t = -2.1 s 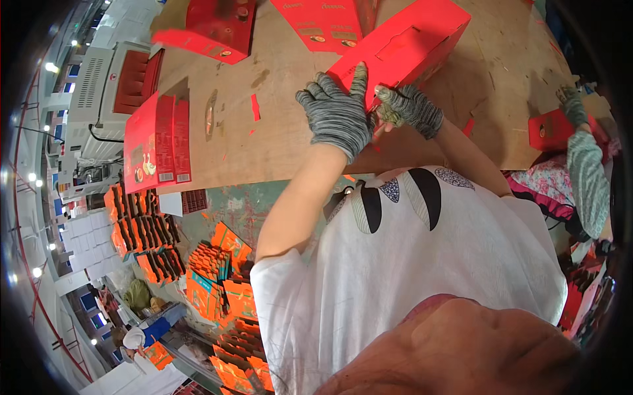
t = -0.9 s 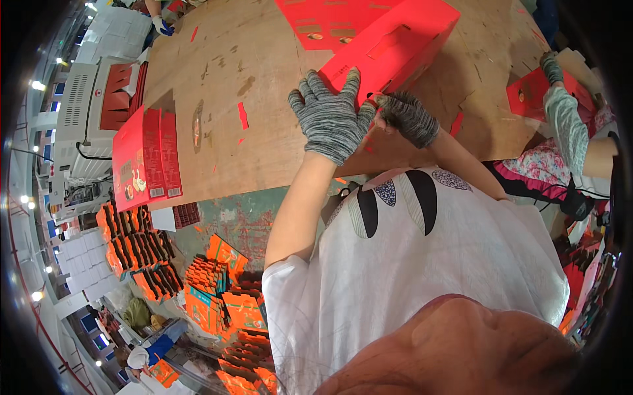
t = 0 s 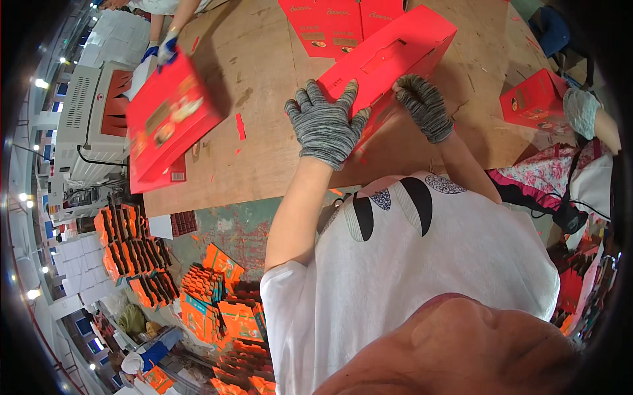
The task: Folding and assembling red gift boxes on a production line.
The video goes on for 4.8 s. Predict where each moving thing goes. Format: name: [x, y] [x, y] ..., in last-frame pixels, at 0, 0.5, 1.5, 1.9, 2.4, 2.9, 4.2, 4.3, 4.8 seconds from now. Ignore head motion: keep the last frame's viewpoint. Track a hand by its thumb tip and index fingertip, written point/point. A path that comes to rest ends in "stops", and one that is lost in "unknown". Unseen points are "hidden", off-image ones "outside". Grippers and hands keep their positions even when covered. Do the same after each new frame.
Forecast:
red gift box: [388, 67] [387, 78] [396, 77] [360, 81] [421, 56] [518, 22] [546, 40] stops
red gift box: [382, 15] [382, 15] [382, 15] [382, 15] [382, 15] outside [356, 97] [354, 96] [358, 100]
left hand: [364, 110]/[348, 79] [347, 129]/[334, 85] [353, 117]/[348, 91] [350, 123]/[345, 109] [358, 145]/[340, 109] [411, 33]/outside [259, 162]/[253, 146] stops
right hand: [398, 89]/[394, 85] [379, 104]/[325, 65] [366, 90]/[330, 64] [313, 69]/[295, 37] [328, 108]/[330, 83] [474, 32]/[473, 10] [447, 92]/[437, 77] [447, 74]/[435, 65] [449, 94]/[430, 77]

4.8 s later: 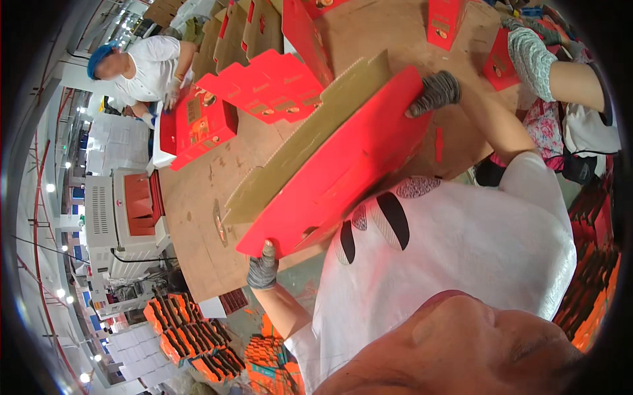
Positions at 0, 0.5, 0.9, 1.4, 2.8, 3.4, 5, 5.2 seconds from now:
red gift box: [331, 161] [335, 165] [345, 166] [333, 164] [352, 173] [361, 167] [352, 169] [353, 169]
left hand: [272, 241]/[263, 224] [263, 239]/[257, 222] [265, 246]/[265, 227] [288, 232]/[227, 215] [318, 228]/[283, 191] [315, 224]/[294, 193] [276, 217]/[269, 207] [274, 217]/[265, 205]
right hand: [409, 115]/[389, 105] [418, 112]/[395, 105] [423, 122]/[403, 115] [389, 122]/[376, 86] [367, 125]/[380, 116] [361, 138]/[366, 127] [314, 129]/[297, 127] [310, 114]/[287, 100]

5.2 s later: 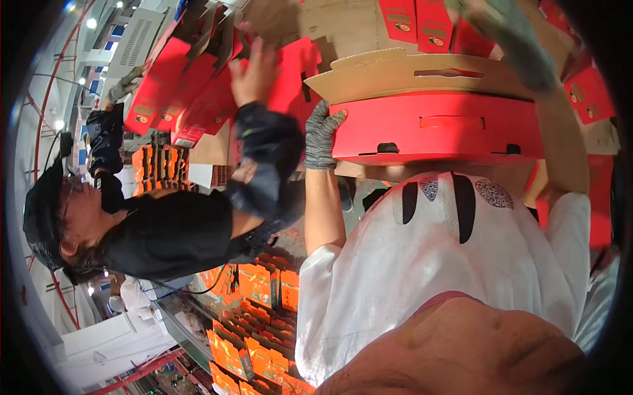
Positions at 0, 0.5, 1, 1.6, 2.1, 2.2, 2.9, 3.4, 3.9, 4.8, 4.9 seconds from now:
red gift box: [435, 118] [438, 121] [438, 129] [456, 130] [453, 130] [454, 130] [480, 139] [453, 143] [466, 151] [455, 145] [455, 143]
left hand: [345, 110]/[340, 93] [342, 109]/[336, 94] [316, 20]/[351, 55] [455, 73]/[438, 64] [474, 161]/[487, 100] [476, 162]/[486, 101] [496, 141]/[479, 113] [459, 173]/[475, 106] [464, 146]/[480, 101] [478, 163]/[491, 119] [479, 166]/[494, 120]
right hand: [458, 48]/[448, 21] [400, 161]/[389, 115] [495, 158]/[503, 109] [509, 138]/[519, 102] [515, 114]/[515, 94] [526, 102]/[531, 85] [512, 162]/[529, 105] [514, 164]/[529, 126] [516, 153]/[513, 121] [503, 156]/[503, 121] [505, 160]/[508, 124]

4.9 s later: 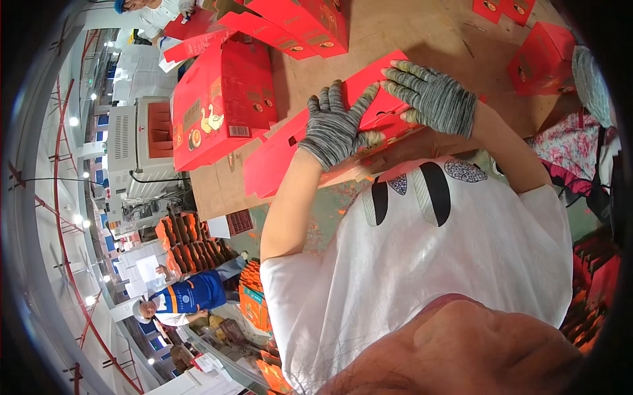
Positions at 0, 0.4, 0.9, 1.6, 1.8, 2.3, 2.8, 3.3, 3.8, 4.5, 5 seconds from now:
red gift box: [341, 126] [342, 123] [332, 130] [353, 117] [348, 118] [352, 121] [350, 116] [351, 112] [365, 96] [377, 113] [385, 118]
left hand: [379, 133]/[370, 85] [377, 131]/[370, 83] [379, 134]/[381, 86] [400, 112]/[391, 64] [399, 119]/[385, 62] [397, 122]/[379, 64] [391, 97]/[375, 59] [404, 99]/[381, 52] [401, 71]/[374, 33] [320, 152]/[309, 117] [339, 158]/[331, 108]
right hand: [406, 112]/[386, 79] [413, 98]/[402, 74] [414, 118]/[410, 91] [416, 70]/[423, 50] [440, 140]/[438, 134] [393, 86]/[400, 105] [392, 82]/[405, 104] [424, 74]/[417, 90] [420, 66]/[416, 57] [362, 132]/[343, 102] [364, 133]/[347, 109]

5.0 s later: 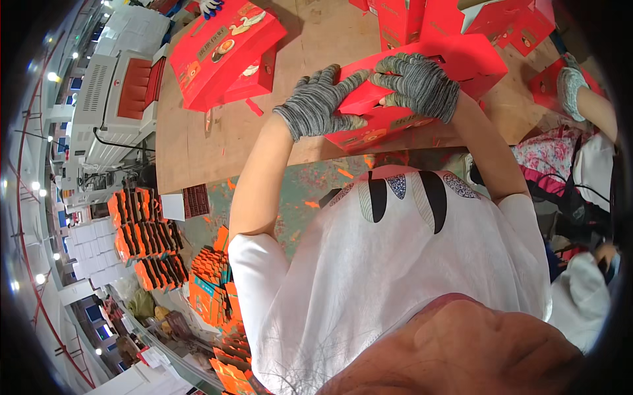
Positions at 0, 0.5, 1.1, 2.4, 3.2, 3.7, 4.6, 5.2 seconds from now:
red gift box: [410, 89] [418, 92] [421, 92] [422, 78] [428, 80] [425, 83] [427, 76] [421, 79]
left hand: [358, 117]/[360, 69] [361, 129]/[378, 90] [365, 133]/[384, 99] [392, 129]/[398, 78] [386, 122]/[397, 83] [386, 124]/[398, 88] [397, 117]/[397, 76] [400, 117]/[399, 78]
right hand: [386, 100]/[374, 74] [398, 108]/[388, 82] [406, 135]/[404, 101] [404, 115]/[395, 113] [400, 108]/[395, 129] [400, 107]/[399, 129] [411, 128]/[407, 113] [415, 124]/[408, 105]

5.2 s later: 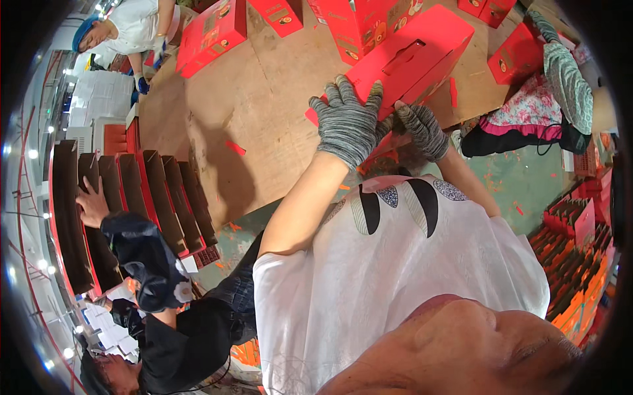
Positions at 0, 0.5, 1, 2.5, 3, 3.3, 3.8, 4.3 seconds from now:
red gift box: [394, 74] [392, 80] [396, 68] [433, 23] [424, 4] outside outside outside
red gift box: [358, 26] [358, 26] [358, 26] outside [304, 57] [299, 69] [306, 61] [311, 39]
left hand: [384, 119]/[372, 80] [385, 122]/[374, 81] [370, 116]/[360, 82] [300, 66]/[293, 55] [232, 163]/[217, 146] [230, 169]/[224, 156] [250, 147]/[229, 148] [266, 148]/[243, 151]
right hand: [401, 121]/[390, 104] [400, 122]/[391, 108] [380, 105]/[380, 83] [420, 109]/[442, 68] [425, 60]/[444, 30] [424, 52]/[441, 22] outside outside

